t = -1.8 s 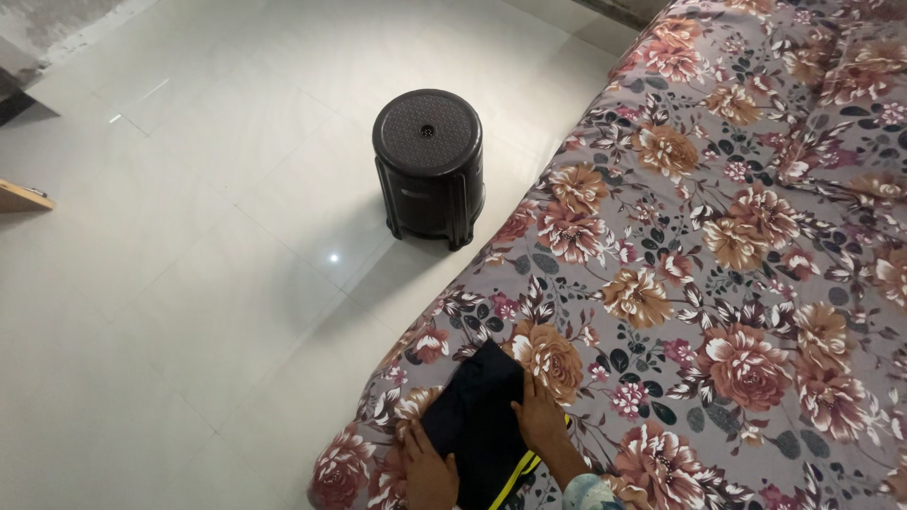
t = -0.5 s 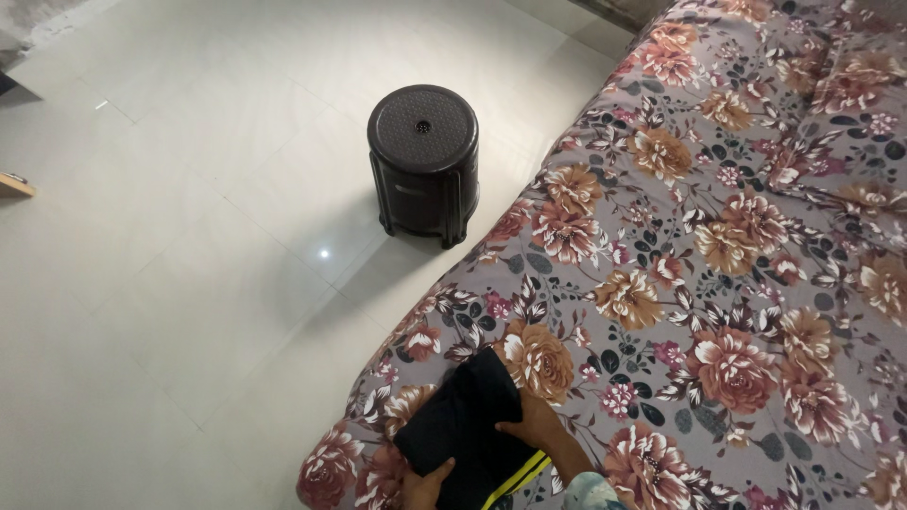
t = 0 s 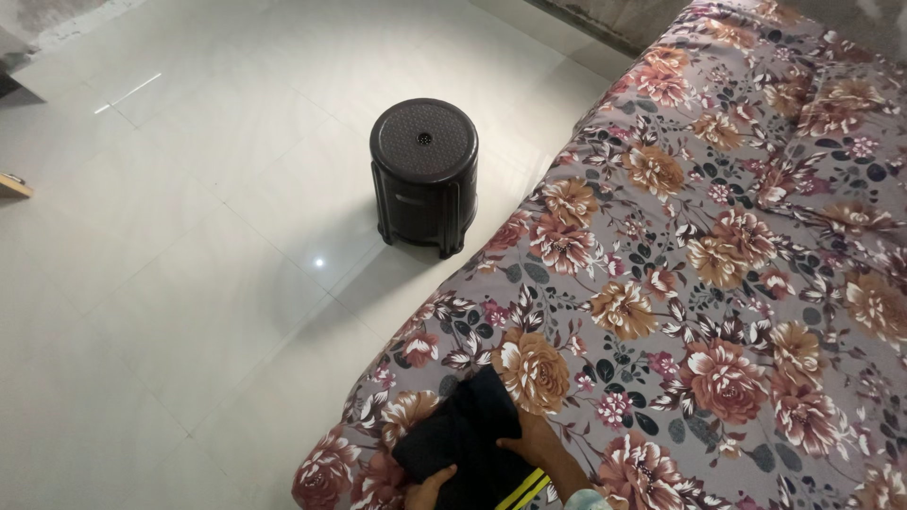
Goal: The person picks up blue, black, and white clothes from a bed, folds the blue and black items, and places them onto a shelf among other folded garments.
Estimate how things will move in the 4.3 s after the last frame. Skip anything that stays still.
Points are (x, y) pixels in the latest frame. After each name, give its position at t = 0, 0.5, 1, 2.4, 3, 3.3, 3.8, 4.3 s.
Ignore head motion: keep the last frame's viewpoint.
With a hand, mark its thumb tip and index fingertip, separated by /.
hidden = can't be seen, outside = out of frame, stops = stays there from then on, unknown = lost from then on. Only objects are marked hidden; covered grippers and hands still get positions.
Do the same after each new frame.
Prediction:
black pants with yellow stripes: (468, 445) (477, 447) (478, 464) outside outside outside outside outside
left hand: (458, 459)/(446, 459) (472, 464)/(447, 439) (471, 477)/(453, 447) (449, 504)/(427, 479) outside/(489, 490) outside outside outside
right hand: (498, 444)/(515, 392) (506, 448)/(521, 395) (513, 455)/(530, 415) outside outside outside outside outside

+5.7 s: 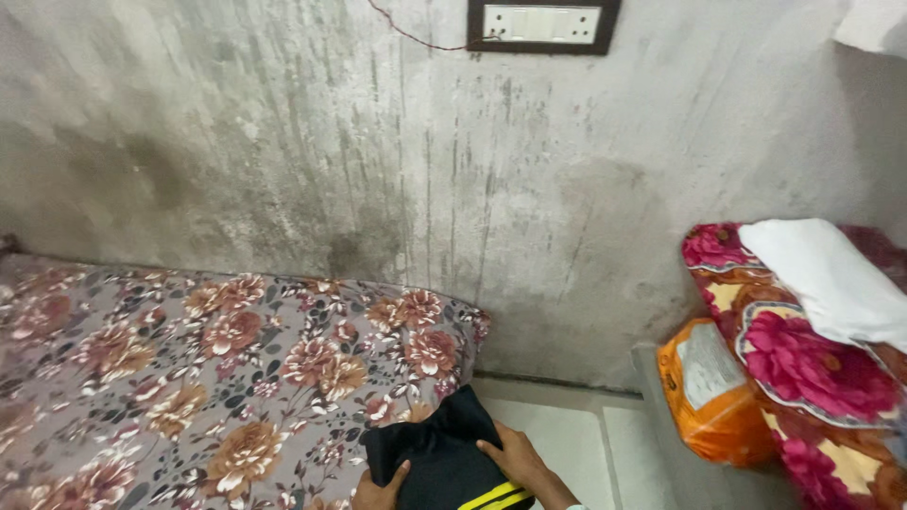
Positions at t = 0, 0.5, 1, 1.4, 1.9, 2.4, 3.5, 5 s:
black pants with yellow stripes: (442, 462) (509, 470) (565, 493) (621, 507) outside outside outside outside
left hand: (409, 462)/(386, 468) (472, 455)/(453, 450) (530, 463)/(508, 456) (585, 460)/(562, 454) (718, 438)/(709, 431) (824, 462)/(802, 455) outside outside
right hand: (480, 442)/(484, 421) (548, 457)/(556, 439) (616, 488)/(630, 477) (687, 505)/(700, 492) outside outside outside outside

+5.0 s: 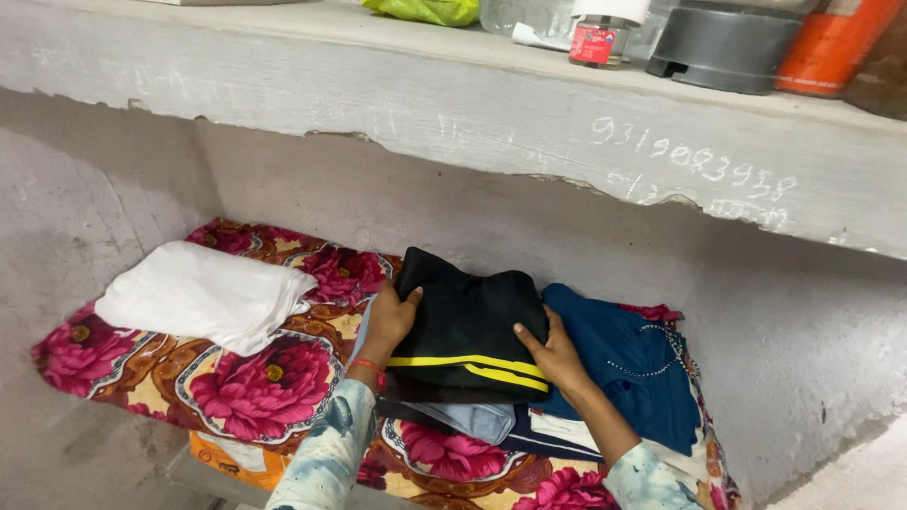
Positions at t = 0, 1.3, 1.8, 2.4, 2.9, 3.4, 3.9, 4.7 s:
left hand: (419, 289)/(400, 284) (450, 304)/(436, 271) (445, 308)/(443, 291) (452, 380)/(446, 333) (452, 423)/(436, 368) (451, 486)/(412, 436) outside/(487, 464) outside
right hand: (518, 327)/(539, 307) (481, 332)/(513, 304) (479, 330)/(512, 304) (479, 360)/(485, 322) (478, 393)/(483, 342) (510, 478)/(518, 418) outside/(595, 483) outside

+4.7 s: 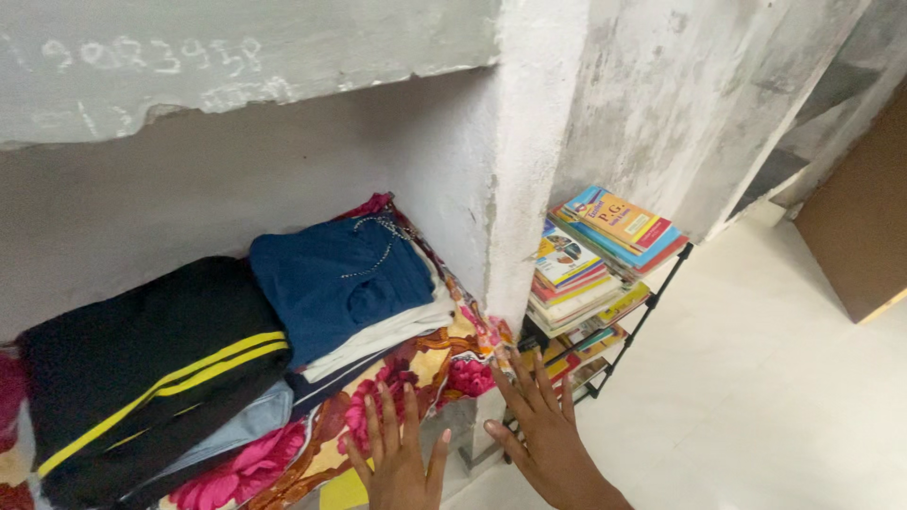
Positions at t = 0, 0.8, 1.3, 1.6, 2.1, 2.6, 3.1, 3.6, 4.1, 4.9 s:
left hand: (446, 433)/(404, 386) (657, 378)/(622, 327) (772, 369)/(754, 323) (831, 375)/(817, 329) (905, 413)/(906, 371) outside outside outside outside outside
right hand: (490, 424)/(494, 362) (698, 373)/(704, 323) (796, 364)/(826, 331) (856, 376)/(895, 353) outside outside outside outside outside outside

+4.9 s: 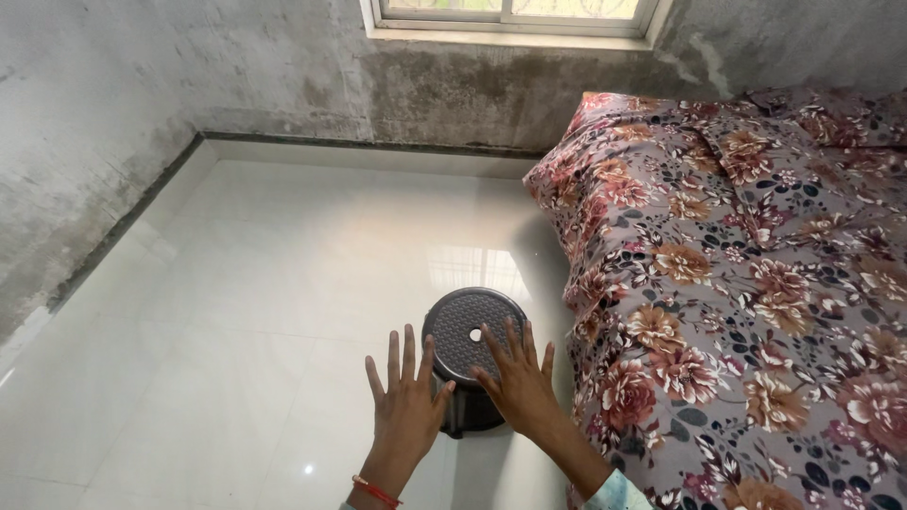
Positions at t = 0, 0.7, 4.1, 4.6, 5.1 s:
left hand: (453, 385)/(427, 341) (452, 288)/(435, 262) unknown
right hand: (473, 373)/(487, 330) (480, 286)/(490, 264) unknown

